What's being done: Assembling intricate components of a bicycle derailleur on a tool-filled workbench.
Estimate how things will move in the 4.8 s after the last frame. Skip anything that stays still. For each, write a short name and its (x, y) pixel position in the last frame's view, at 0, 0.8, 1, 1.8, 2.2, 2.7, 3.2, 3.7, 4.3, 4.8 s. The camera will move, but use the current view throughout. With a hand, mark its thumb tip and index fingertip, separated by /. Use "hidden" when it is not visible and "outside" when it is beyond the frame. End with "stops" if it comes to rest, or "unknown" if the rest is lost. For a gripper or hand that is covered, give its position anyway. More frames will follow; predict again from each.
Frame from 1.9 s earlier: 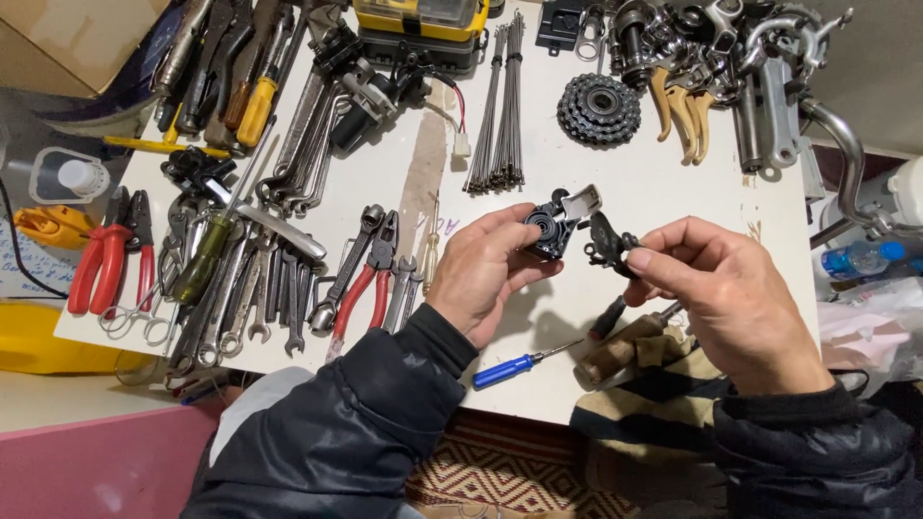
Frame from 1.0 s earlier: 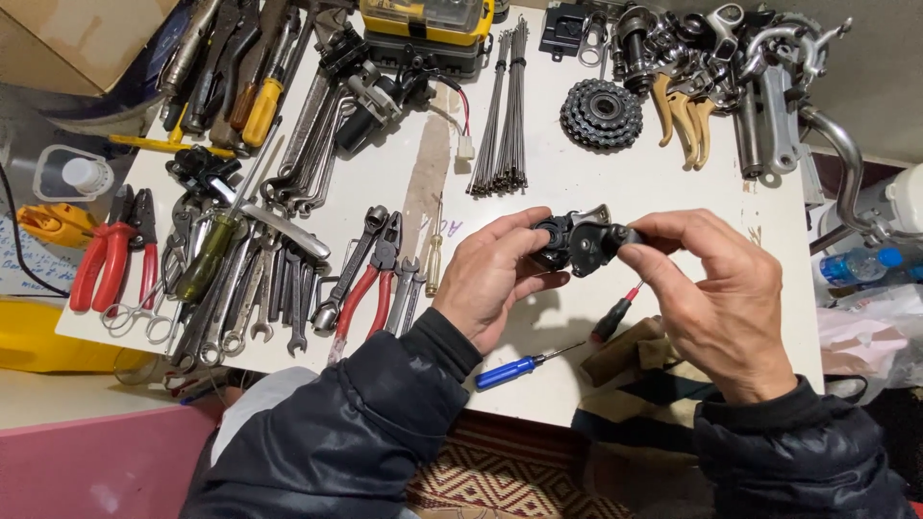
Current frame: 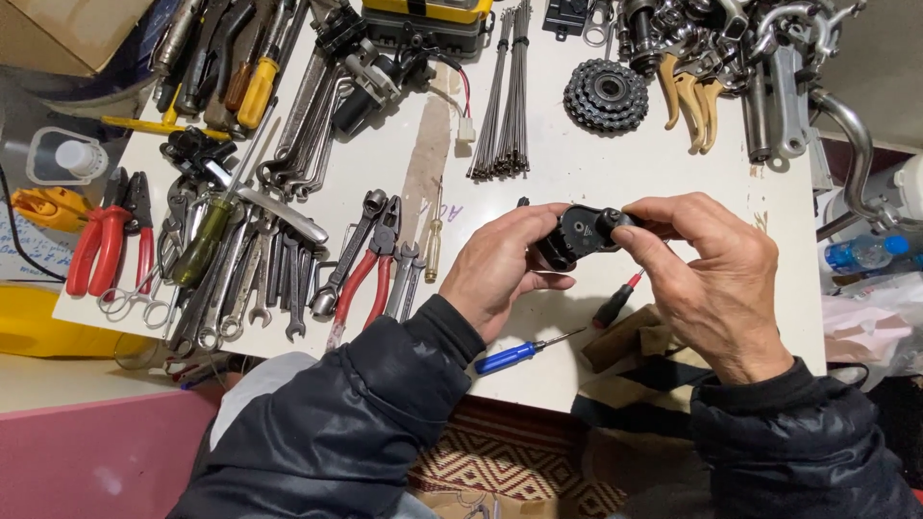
black plastic shifter cover: (587, 231) (582, 240) (582, 240) (582, 243) (580, 241) (581, 248) (590, 252) stops
left hand: (547, 217)/(574, 213) (548, 218)/(580, 220) (549, 207)/(579, 222) (566, 228)/(570, 220) (581, 248)/(565, 220) (588, 279)/(567, 220) (597, 285)/(578, 218) (596, 284)/(579, 217) (595, 280)/(576, 221) (581, 252)/(573, 218)
right hand: (622, 228)/(629, 214) (619, 234)/(624, 218) (615, 236)/(623, 221) (623, 231)/(603, 227) (621, 235)/(616, 235) (614, 244)/(596, 236) (622, 251)/(614, 255) (611, 281)/(603, 256) (621, 272)/(609, 245) (618, 281)/(599, 249)

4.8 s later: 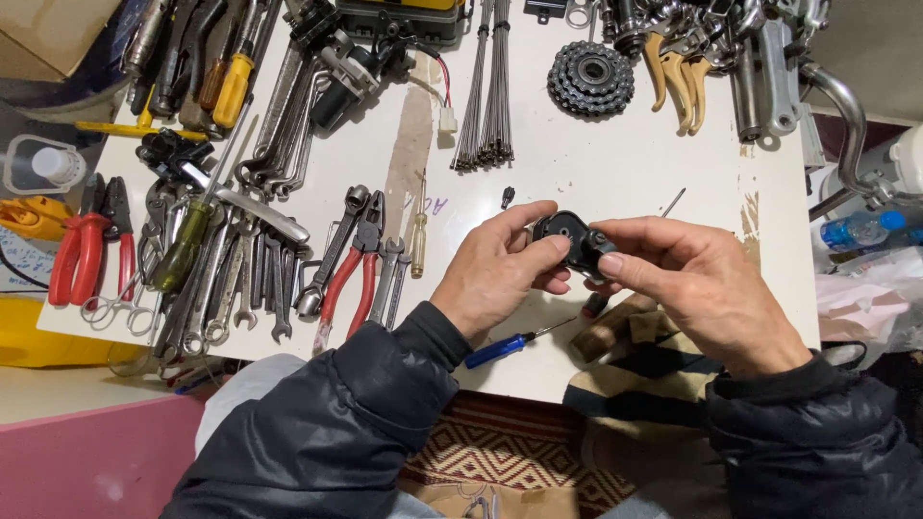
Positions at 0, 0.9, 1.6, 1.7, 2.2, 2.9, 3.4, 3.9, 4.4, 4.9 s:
black and silver gear shifter body: (549, 235) (551, 233) (553, 229) (553, 230) (562, 229) (566, 232) (578, 245) (583, 242) (585, 234) (593, 234)
black plastic shifter cover: (573, 241) (574, 245) (575, 241) (573, 240) (577, 236) (575, 246) (585, 262) (588, 260) (583, 252) (592, 250)
left hand: (564, 238)/(557, 205) (565, 266)/(553, 212) (572, 260)/(568, 203) (571, 265)/(570, 195) (569, 254)/(562, 190) (560, 249)/(556, 197) (571, 267)/(576, 213) (577, 273)/(580, 222) (566, 270)/(575, 215) (562, 267)/(582, 217)
right hand: (603, 266)/(583, 234) (607, 271)/(616, 235) (608, 256)/(598, 226) (603, 247)/(587, 222) (609, 238)/(584, 206) (594, 242)/(579, 199) (596, 253)/(589, 218) (599, 270)/(595, 222) (586, 265)/(590, 215) (585, 262)/(597, 215)

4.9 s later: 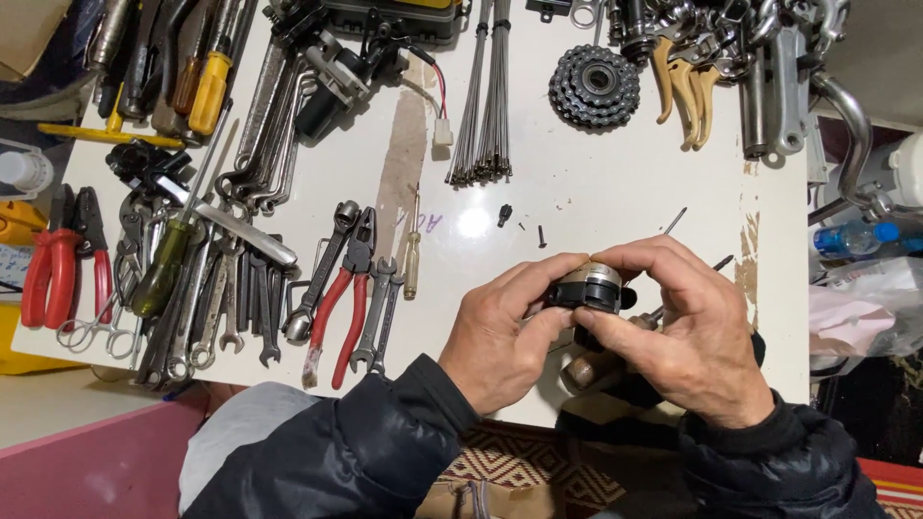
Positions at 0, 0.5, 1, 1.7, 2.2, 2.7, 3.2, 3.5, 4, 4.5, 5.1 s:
black and silver gear shifter body: (593, 280) (576, 268) (564, 266) (573, 266) (575, 268) (575, 267) (576, 271) (576, 271) (561, 267) stops
black plastic shifter cover: (591, 297) (579, 287) (568, 283) (574, 283) (576, 285) (576, 283) (577, 287) (577, 287) (565, 284) (563, 277) (564, 276)
left hand: (560, 313)/(582, 260) (572, 294)/(566, 243) (559, 288)/(566, 249) (562, 297)/(576, 249) (561, 297)/(564, 240) (567, 298)/(565, 239) (557, 295)/(565, 242) (553, 299)/(566, 243) (558, 281)/(563, 248) (559, 281)/(565, 241) (568, 288)/(563, 240)
right hand: (583, 310)/(598, 260) (591, 288)/(581, 247) (581, 288)/(571, 245) (585, 291)/(579, 250) (590, 301)/(585, 243) (591, 298)/(578, 242) (590, 303)/(584, 245) (590, 303)/(589, 248) (583, 281)/(570, 253) (580, 282)/(570, 251) (588, 284)/(579, 246)

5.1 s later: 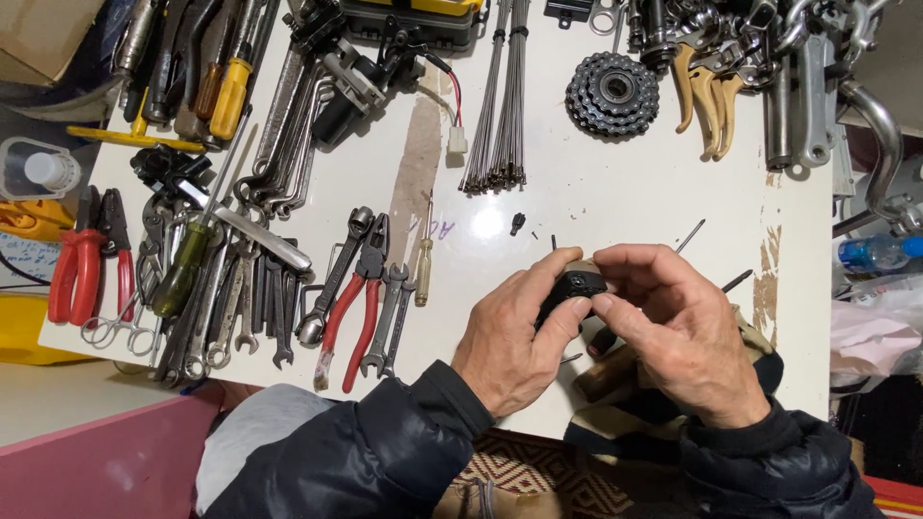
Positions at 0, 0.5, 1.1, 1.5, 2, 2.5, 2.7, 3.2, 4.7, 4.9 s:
black and silver gear shifter body: (578, 277) (570, 282) (564, 294) (576, 305) (581, 306) (575, 307) (575, 306) (576, 307) (494, 243) (494, 240)
black plastic shifter cover: (577, 291) (572, 295) (575, 301) (585, 309) (589, 310) (584, 311) (584, 310) (584, 311) (500, 242) (499, 238)
left hand: (581, 304)/(577, 254) (578, 304)/(568, 258) (576, 311)/(570, 256) (566, 320)/(580, 258) (570, 324)/(582, 259) (578, 304)/(586, 267) (577, 302)/(583, 267) (581, 299)/(588, 271) (503, 230)/(500, 213) (503, 223)/(501, 209)
right hand: (601, 300)/(594, 260) (592, 301)/(585, 270) (599, 300)/(589, 271) (602, 294)/(595, 273) (607, 296)/(598, 272) (599, 296)/(599, 277) (600, 301)/(601, 279) (604, 302)/(597, 274) (557, 259)/(562, 244) (552, 254)/(561, 243)

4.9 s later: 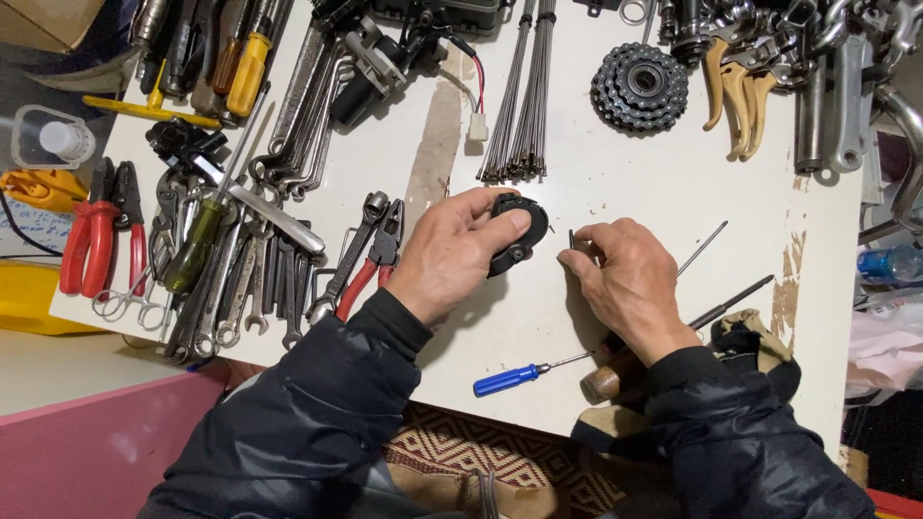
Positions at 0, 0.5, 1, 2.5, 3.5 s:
black and silver gear shifter body: (515, 231) (526, 237) (538, 246) (545, 254) (549, 263)
black plastic shifter cover: (521, 229) (532, 235) (544, 243) (550, 249) (555, 262)
small black screw: (571, 239) (586, 222) hidden hidden hidden
left hand: (526, 213)/(523, 200) (531, 212)/(533, 204) (536, 235)/(528, 211) (540, 246)/(530, 219) (550, 250)/(546, 230)
right hand: (571, 248)/(580, 237) (592, 234)/(593, 237) (572, 257)/(565, 264) (559, 263)/(574, 256) (606, 357)/(593, 319)

